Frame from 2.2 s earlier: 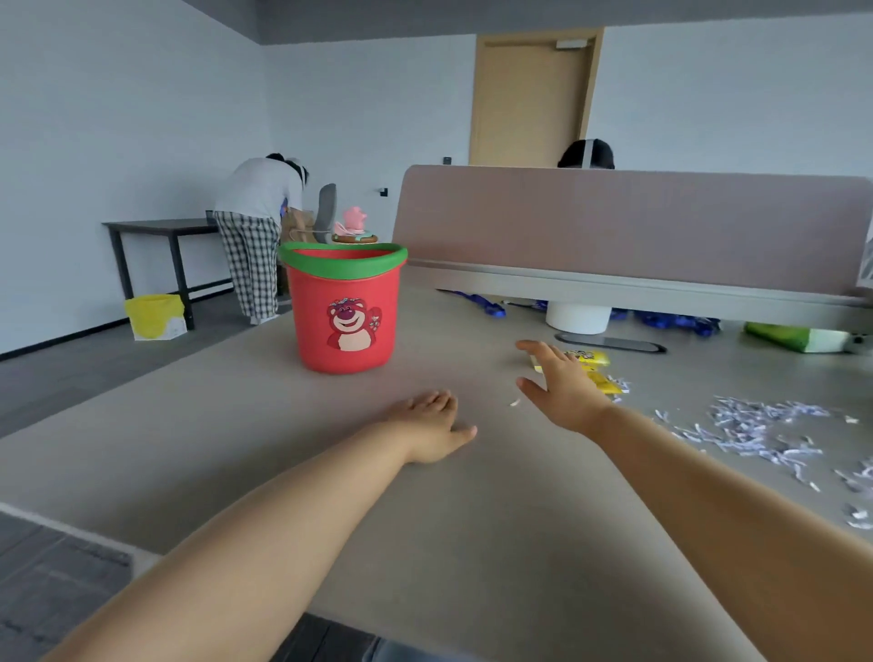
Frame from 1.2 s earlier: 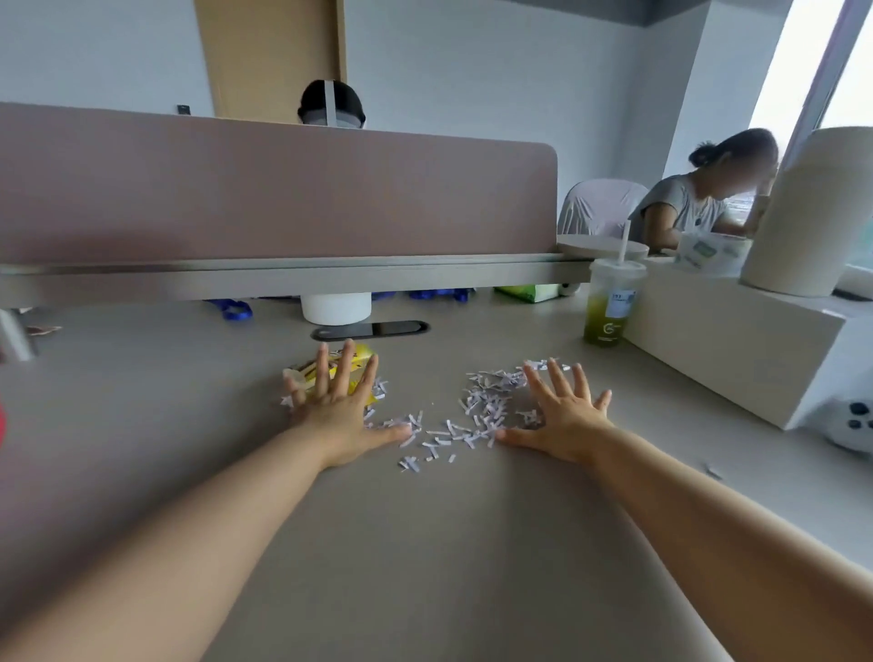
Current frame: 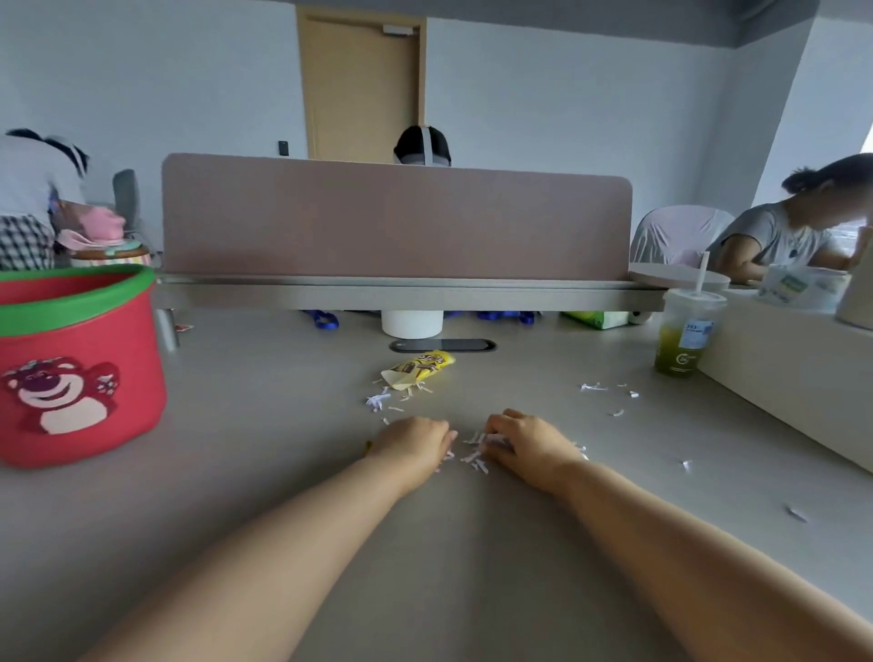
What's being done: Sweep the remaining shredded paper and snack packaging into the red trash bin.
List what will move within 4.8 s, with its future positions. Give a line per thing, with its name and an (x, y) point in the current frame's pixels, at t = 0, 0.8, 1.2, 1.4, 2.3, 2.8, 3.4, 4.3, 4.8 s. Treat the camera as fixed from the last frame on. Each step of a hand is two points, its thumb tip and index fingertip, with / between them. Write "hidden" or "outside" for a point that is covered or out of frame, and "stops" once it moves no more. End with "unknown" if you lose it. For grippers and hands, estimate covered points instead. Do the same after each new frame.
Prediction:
shredded white paper: (473, 450) (145, 239) (108, 226) (76, 221) outside (141, 504) stops
left hand: (453, 425)/(435, 436) (25, 155)/(24, 209) (86, 244)/(87, 278) (70, 269)/(85, 292) outside outside outside (374, 479)/(339, 430) (548, 472)/(511, 415)
right hand: (479, 444)/(487, 439) (156, 225)/(174, 259) (98, 194)/(136, 228) (74, 192)/(110, 226) outside (27, 280)/(6, 273) (85, 298)/(78, 267) (439, 419)/(431, 400) (699, 467)/(762, 448)

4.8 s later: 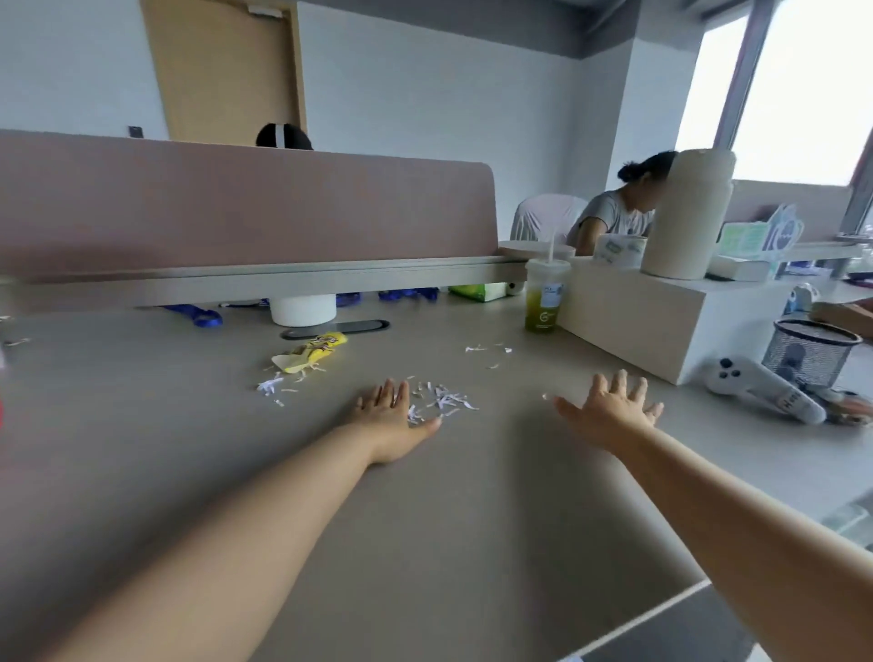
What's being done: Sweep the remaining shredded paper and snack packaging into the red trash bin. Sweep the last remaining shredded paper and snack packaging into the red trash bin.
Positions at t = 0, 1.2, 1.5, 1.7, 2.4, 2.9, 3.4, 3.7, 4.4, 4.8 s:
shredded white paper: (436, 401) (450, 407) (451, 403) (448, 399) (423, 385) (284, 327) outside outside hidden hidden
left hand: (437, 419)/(404, 378) (396, 371)/(386, 354) (405, 377)/(406, 369) (430, 420)/(403, 360) (418, 379)/(401, 385) (244, 316)/(229, 347) outside outside outside outside
right hand: (555, 395)/(599, 374) (445, 364)/(435, 359) (466, 391)/(444, 386) (466, 430)/(456, 378) (423, 380)/(434, 383) (271, 307)/(297, 328) outside outside outside outside

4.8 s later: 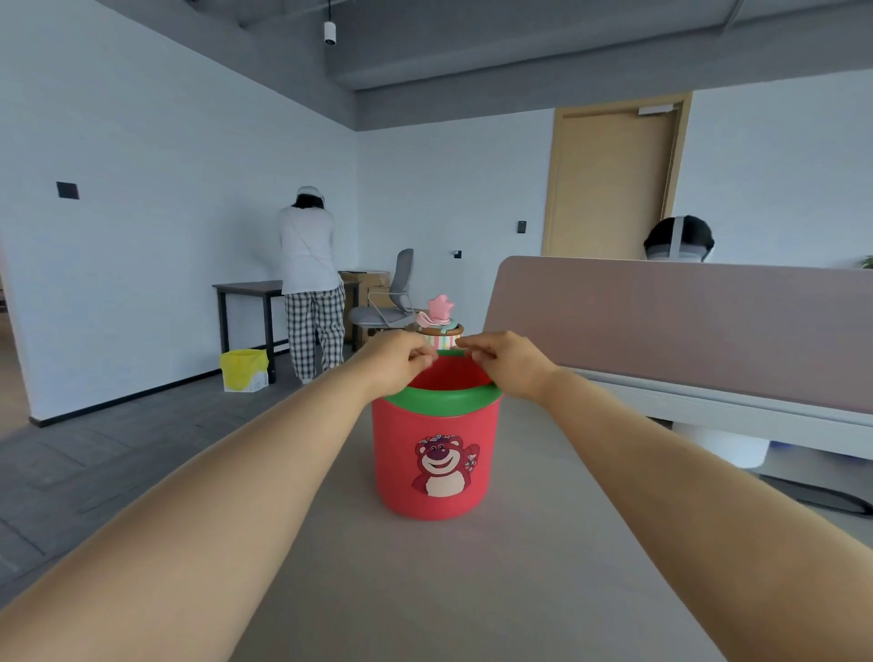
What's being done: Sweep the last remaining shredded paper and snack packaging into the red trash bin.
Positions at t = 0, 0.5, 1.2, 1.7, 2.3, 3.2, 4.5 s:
shredded white paper: hidden (725, 558) (725, 558) outside (805, 566) (536, 382) (442, 575)
torn yellow printed snack wrapper: (769, 524) (769, 524) (827, 558) outside (799, 591) (534, 344) hidden
left hand: (430, 358)/(435, 358) (609, 410)/(610, 405) outside/(832, 555) outside (842, 621)/(779, 571) (548, 331)/(521, 343) (415, 341)/(403, 365)
right hand: (477, 349)/(456, 341) (667, 428)/(645, 426) outside outside outside (628, 360)/(674, 413) (437, 358)/(453, 363)

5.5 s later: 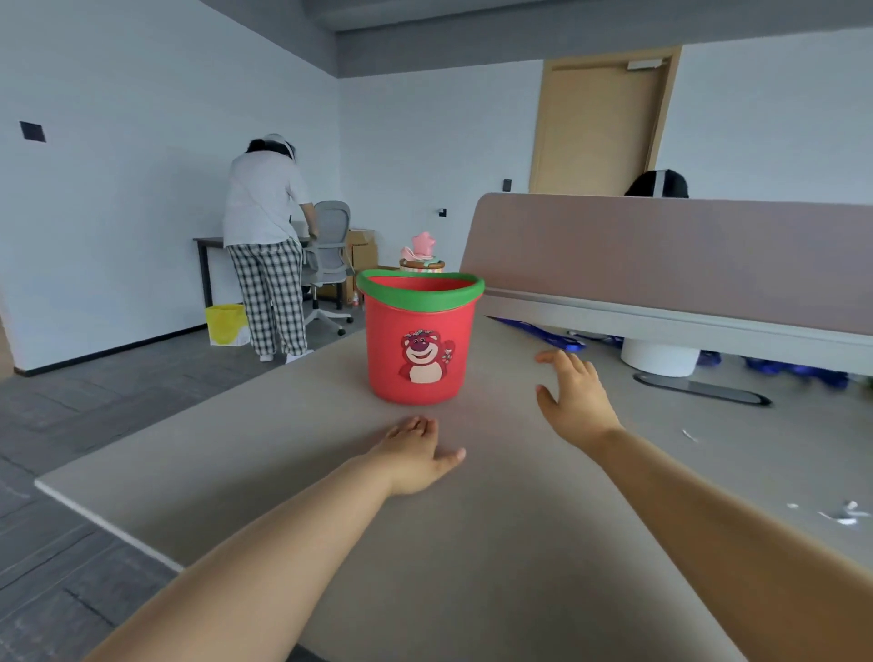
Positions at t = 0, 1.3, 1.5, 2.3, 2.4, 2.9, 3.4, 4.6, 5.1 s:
shredded white paper: (846, 513) (680, 458) (684, 460) (679, 463) (679, 463) (676, 465) (467, 281) (659, 463) (674, 474)
left hand: (460, 449)/(428, 415) (655, 450)/(671, 442) (655, 452)/(684, 457) (707, 465)/(685, 457) (708, 465)/(685, 454) (617, 370)/(602, 374) (424, 255)/(413, 265) (606, 370)/(605, 360) (669, 468)/(663, 466)
right hand: (540, 387)/(537, 358) (707, 434)/(669, 425) (757, 468)/(708, 461) (746, 485)/(773, 491) (746, 483)/(774, 490) (655, 361)/(685, 383) (440, 232)/(458, 253) (663, 380)/(655, 380) (789, 507)/(793, 507)

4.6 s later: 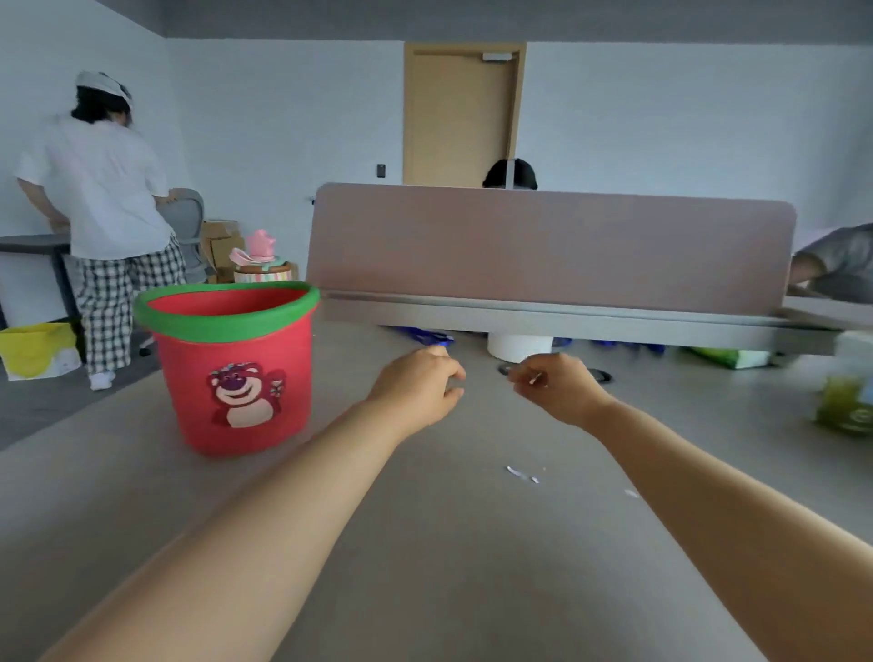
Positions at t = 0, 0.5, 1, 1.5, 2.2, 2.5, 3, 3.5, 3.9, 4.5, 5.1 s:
shredded white paper: (521, 474) (536, 481) (537, 481) hidden hidden hidden hidden hidden hidden hidden hidden
left hand: (461, 384)/(462, 371) (531, 476)/(526, 473) (525, 471)/(518, 472) (538, 477)/(538, 467) (545, 479)/(548, 472) (548, 475)/(540, 474) (545, 476)/(543, 465) (539, 466)/(534, 464) (541, 467)/(534, 461) (528, 462)/(521, 460) (495, 447)/(492, 451)
right hand: (518, 386)/(513, 385) (633, 494)/(636, 493) (633, 480)/(620, 489) (556, 462)/(546, 457) (581, 459)/(572, 464) (580, 460)/(572, 463) (578, 460)/(570, 462) (581, 459)/(569, 462) (579, 460)/(569, 461) (583, 459)/(568, 463) (542, 464)/(532, 468)

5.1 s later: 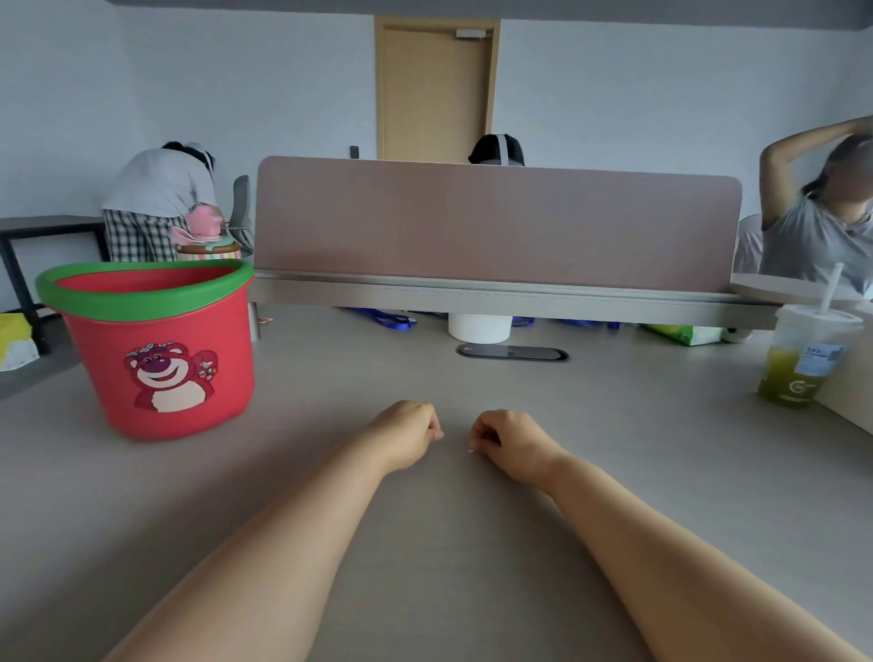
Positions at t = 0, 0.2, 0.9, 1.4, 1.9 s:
left hand: (436, 424)/(434, 428) (430, 422)/(425, 425) (392, 371)/(389, 375) (133, 256)/(132, 263) (134, 264)/(119, 269)
right hand: (481, 439)/(473, 443) (477, 442)/(472, 443) (447, 373)/(440, 386) (198, 250)/(188, 259) (170, 269)/(183, 273)

